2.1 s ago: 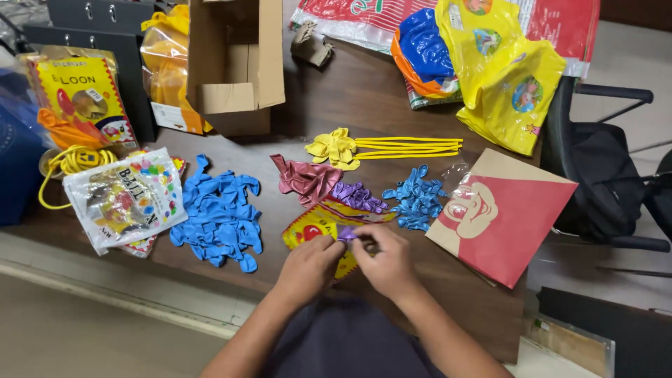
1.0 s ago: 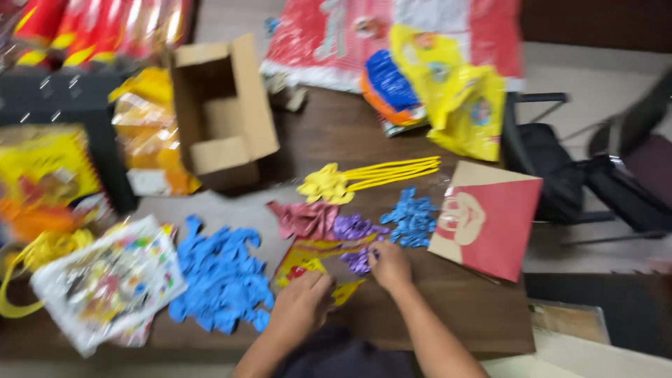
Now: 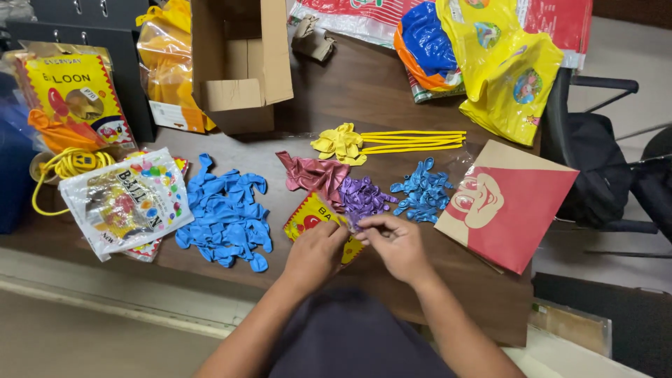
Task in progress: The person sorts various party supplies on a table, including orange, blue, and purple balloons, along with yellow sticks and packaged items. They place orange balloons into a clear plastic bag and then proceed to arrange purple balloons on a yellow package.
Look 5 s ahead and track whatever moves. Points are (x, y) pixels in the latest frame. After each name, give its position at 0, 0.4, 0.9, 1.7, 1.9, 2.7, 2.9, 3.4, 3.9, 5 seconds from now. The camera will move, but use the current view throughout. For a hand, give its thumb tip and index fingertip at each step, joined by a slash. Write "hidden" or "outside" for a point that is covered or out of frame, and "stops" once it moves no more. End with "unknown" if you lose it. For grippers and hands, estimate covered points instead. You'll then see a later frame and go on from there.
yellow balloon package: (323, 229) (332, 218) (322, 218) (315, 219) (318, 218) (316, 213) (311, 214) (309, 219) (309, 214) (308, 210)
purple balloon: hidden hidden hidden hidden hidden (393, 216) (377, 225) (335, 238) hidden hidden
purple balloon: hidden hidden hidden hidden hidden hidden hidden hidden (389, 202) (339, 217)
left hand: (339, 248)/(347, 231) (343, 251)/(350, 237) (325, 251)/(329, 238) (315, 251)/(316, 240) (320, 244)/(324, 229) (320, 237)/(322, 229) (317, 240)/(320, 230) (310, 253)/(317, 243) (308, 243)/(311, 232) (313, 243)/(314, 232)
right hand: (367, 231)/(362, 225) (368, 228)/(361, 222) (342, 231)/(335, 220) (393, 211)/(383, 203) (397, 222)/(399, 214) (399, 226)/(399, 225) (384, 234)/(385, 233) (337, 246)/(341, 240) (385, 210)/(390, 198) (349, 228)/(352, 221)

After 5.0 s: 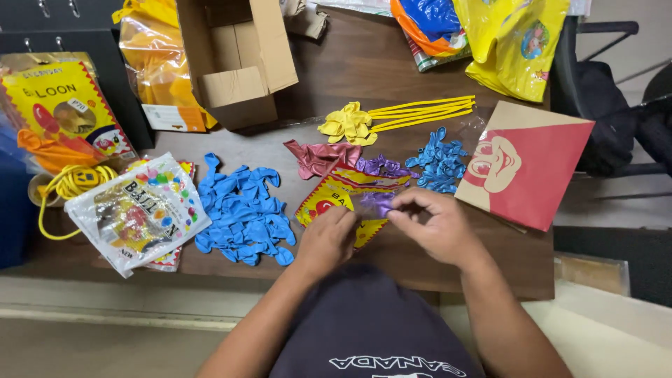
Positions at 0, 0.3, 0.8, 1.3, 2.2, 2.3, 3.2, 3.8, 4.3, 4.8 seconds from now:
yellow balloon package: (341, 202) (333, 206) (326, 202) (339, 199) (333, 208) (337, 209) (337, 204) (338, 203) (318, 210) (327, 208)
purple balloon: (380, 205) (359, 217) hidden hidden hidden hidden hidden hidden hidden hidden
purple balloon: hidden hidden hidden (404, 172) (360, 217) (359, 229) hidden hidden hidden hidden
left hand: (351, 234)/(351, 223) (344, 241)/(350, 223) (340, 233)/(341, 220) (346, 229)/(348, 216) (342, 243)/(349, 229) (343, 246)/(350, 232) (344, 229)/(340, 226) (347, 230)/(349, 220) (329, 233)/(329, 227) (336, 232)/(335, 226)
right hand: (393, 215)/(394, 207) (366, 223)/(366, 216) (426, 174)/(426, 167) (411, 179)/(413, 174) (369, 227)/(379, 226) (364, 234)/(370, 234) (402, 178)/(401, 171) (402, 195)/(398, 187) (401, 199)/(401, 196) (390, 214)/(394, 211)

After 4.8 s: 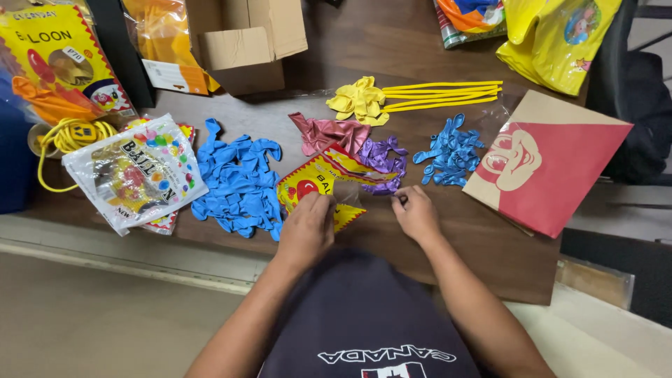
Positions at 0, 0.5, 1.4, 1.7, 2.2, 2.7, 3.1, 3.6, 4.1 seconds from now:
yellow balloon package: (326, 186) (345, 190) (308, 190) (309, 188) (342, 186) (356, 188) (343, 190) (328, 191) (336, 190)
purple balloon: (399, 195) (426, 181) hidden hidden hidden hidden hidden hidden hidden
purple balloon: hidden hidden (394, 192) (411, 197) (423, 189) (383, 201) (374, 194) hidden hidden
purple balloon: hidden hidden hidden hidden hidden hidden hidden (400, 190) (418, 181)
left hand: (332, 212)/(332, 207) (351, 220)/(355, 208) (313, 221)/(316, 206) (317, 223)/(320, 209) (349, 215)/(348, 208) (365, 221)/(376, 208) (350, 225)/(360, 211) (329, 225)/(339, 212) (342, 223)/(348, 209)
right hand: (394, 199)/(399, 195) (422, 196)/(427, 190) (397, 193)/(404, 187) (418, 203)/(421, 194) (433, 198)/(434, 187) (395, 198)/(389, 191) (385, 194)/(383, 185) (399, 199)/(410, 184) (422, 188)/(424, 186)

